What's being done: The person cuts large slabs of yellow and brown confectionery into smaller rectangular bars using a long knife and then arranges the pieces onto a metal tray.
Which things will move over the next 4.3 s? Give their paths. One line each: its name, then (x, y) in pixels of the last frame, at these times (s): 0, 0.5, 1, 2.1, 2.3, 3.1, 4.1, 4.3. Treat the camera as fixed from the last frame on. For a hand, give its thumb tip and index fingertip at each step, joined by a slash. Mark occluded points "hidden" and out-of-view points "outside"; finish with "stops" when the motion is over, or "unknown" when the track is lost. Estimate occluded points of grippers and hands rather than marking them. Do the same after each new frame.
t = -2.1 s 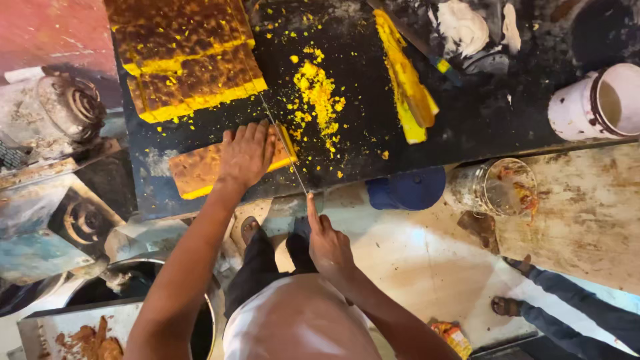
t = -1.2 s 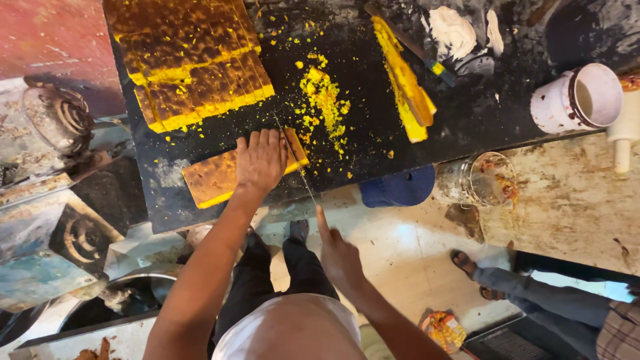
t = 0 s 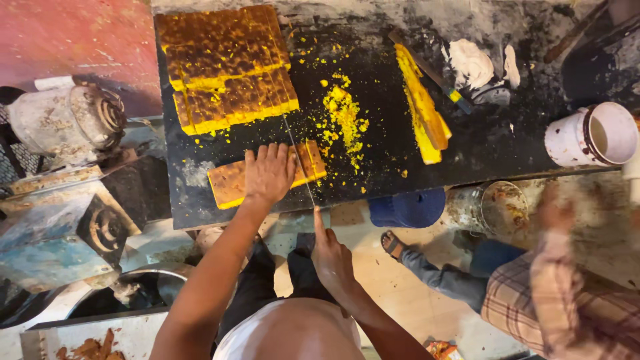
long knife: (306, 180) (313, 193) (314, 204) (294, 184) (303, 204) (300, 203) (295, 208) (283, 185)
left hand: (292, 158)/(283, 147) (293, 159)/(284, 150) (300, 161)/(282, 150) (278, 159)/(272, 151) (278, 159)/(271, 151) (285, 163)/(268, 151) (271, 161)/(263, 155) (270, 164)/(263, 155)
right hand: (321, 245)/(320, 209) (332, 262)/(329, 225) (329, 256)/(325, 219) (313, 246)/(311, 211) (322, 267)/(317, 229) (319, 259)/(314, 226) (311, 269)/(310, 232) (305, 248)/(300, 213)

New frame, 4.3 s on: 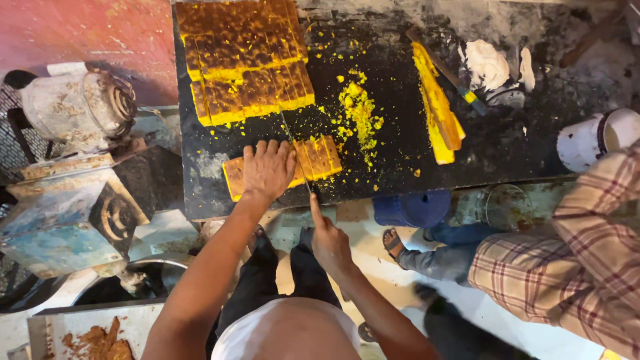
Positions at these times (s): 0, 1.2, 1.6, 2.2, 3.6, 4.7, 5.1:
long knife: (304, 177) (300, 180) (295, 176) (304, 198) (294, 197) (285, 185) (285, 184)
left hand: (293, 155)/(285, 147) (285, 155)/(275, 148) (284, 156)/(275, 149) (283, 153)/(272, 147) (279, 156)/(262, 147) (269, 156)/(260, 147) (270, 157)/(262, 148)
right hand: (324, 241)/(321, 206) (316, 242)/(315, 206) (316, 242)/(313, 206) (321, 253)/(318, 219) (305, 248)/(302, 214) (300, 249)/(299, 211) (304, 253)/(300, 214)

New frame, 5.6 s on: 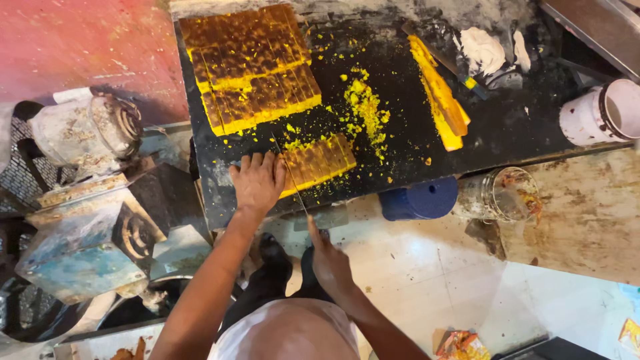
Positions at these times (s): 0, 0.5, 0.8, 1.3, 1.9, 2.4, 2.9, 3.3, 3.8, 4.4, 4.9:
long knife: (299, 196) (311, 190) (320, 188) (323, 191) (306, 192) (312, 208) (301, 192) (301, 193) (293, 193) (290, 190) (298, 210)
narrow yellow and brown cake slab: (299, 169) (302, 166) (313, 167) (312, 165) stops
left hand: (279, 162)/(270, 157) (279, 162)/(273, 157) (294, 161)/(285, 148) (272, 147)/(271, 142) (284, 160)/(279, 155) (284, 159)/(279, 156) (283, 160)/(277, 156) (280, 160)/(274, 152) (273, 162)/(269, 160) stops
right hand: (320, 252)/(315, 219) (332, 255)/(333, 223) (338, 251)/(340, 218) (339, 253)/(341, 221) (330, 256)/(325, 221) (336, 265)/(331, 230) (327, 256)/(320, 220) (326, 257)/(320, 223) (312, 252)/(307, 217) (313, 252)/(306, 218) (317, 260)/(309, 226)

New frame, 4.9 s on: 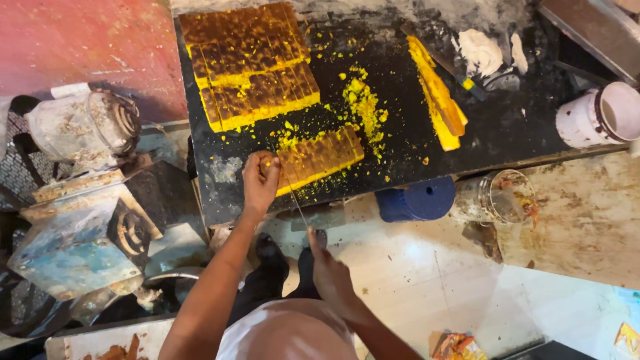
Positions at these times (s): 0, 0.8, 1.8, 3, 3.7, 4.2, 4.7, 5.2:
long knife: (299, 208) (285, 193) (288, 204) (273, 197) (290, 179) (421, 112) (421, 112) (435, 70)
narrow yellow and brown cake slab: (311, 162) (307, 161) (308, 162) (308, 162) (311, 163) (320, 161) (286, 152) (276, 121)
left hand: (276, 159)/(271, 157) (271, 171)/(264, 159) (267, 174)/(260, 158) (261, 176)/(256, 166) (260, 182)/(252, 162) (303, 199)/(275, 150) (279, 181)/(260, 135) (352, 155)/(349, 133)
right hand: (318, 258)/(310, 224) (311, 262)/(305, 225) (310, 266)/(306, 232) (290, 259)/(288, 221) (323, 246)/(319, 218) (362, 181)/(372, 122) (322, 165)/(333, 116) (431, 135)/(442, 116)

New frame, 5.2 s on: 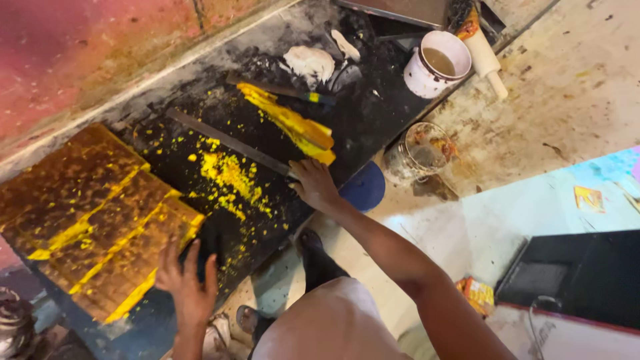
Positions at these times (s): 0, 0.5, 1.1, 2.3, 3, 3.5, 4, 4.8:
long knife: (240, 148) (258, 145) (237, 137) (290, 135) (387, 117) stops
palette knife with blue and yellow handle: (285, 91) (285, 102) (399, 119) (392, 123) stops
metal tray: (400, 10) (400, 10) (400, 10) (400, 10) (409, 15) (422, 1) (301, 95) (330, 130)
left hand: (212, 261)/(195, 245) (323, 185)/(286, 161) (261, 175)/(256, 177) (300, 181)/(306, 185) (239, 198)/(235, 194) (188, 214)/(184, 215) (335, 126)/(310, 123) (293, 120)/(291, 117)
right hand: (290, 188)/(289, 166) (324, 112)/(315, 97) (363, 134)/(374, 102) (296, 150)/(290, 149) (412, 50)/(415, 42) outside (370, 128)/(360, 103) (414, 122)/(438, 104)

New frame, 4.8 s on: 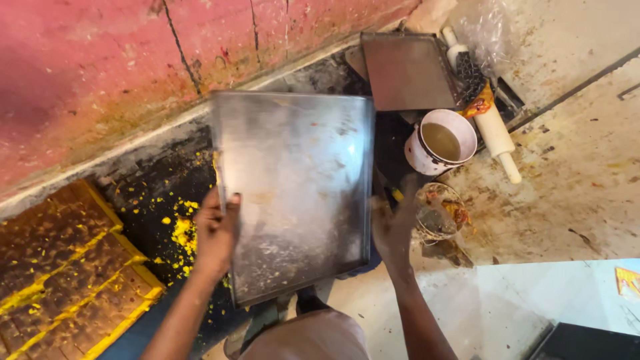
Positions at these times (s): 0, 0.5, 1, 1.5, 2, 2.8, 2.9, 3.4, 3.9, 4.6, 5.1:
metal tray: (294, 195) (246, 215) (228, 199) stops
yellow cake bar: hidden hidden hidden (133, 286) (163, 215) (154, 182) stops
yellow cake bar: hidden hidden hidden hidden (179, 202) (169, 163) (174, 162) (170, 171) stops
yellow cake bar: hidden hidden hidden hidden hidden hidden hidden hidden (103, 312) (205, 172) (208, 149)
yellow cake bar: hidden hidden hidden hidden hidden hidden hidden hidden (112, 302) (124, 245) (124, 245)
left hand: (239, 199)/(241, 191) (206, 225)/(193, 228) (202, 267)/(191, 263) outside outside/(92, 349) (130, 358)/(98, 353) (130, 359)/(98, 354) outside outside outside outside/(93, 358)
right hand: (377, 203)/(409, 182) (301, 220)/(306, 217) (232, 236)/(230, 217) (128, 308)/(135, 251) (164, 210)/(169, 199) (160, 172)/(181, 141) (166, 172)/(178, 146) (155, 182)/(166, 157) (109, 321)/(113, 257) (199, 173)/(202, 160) (202, 158)/(223, 130)

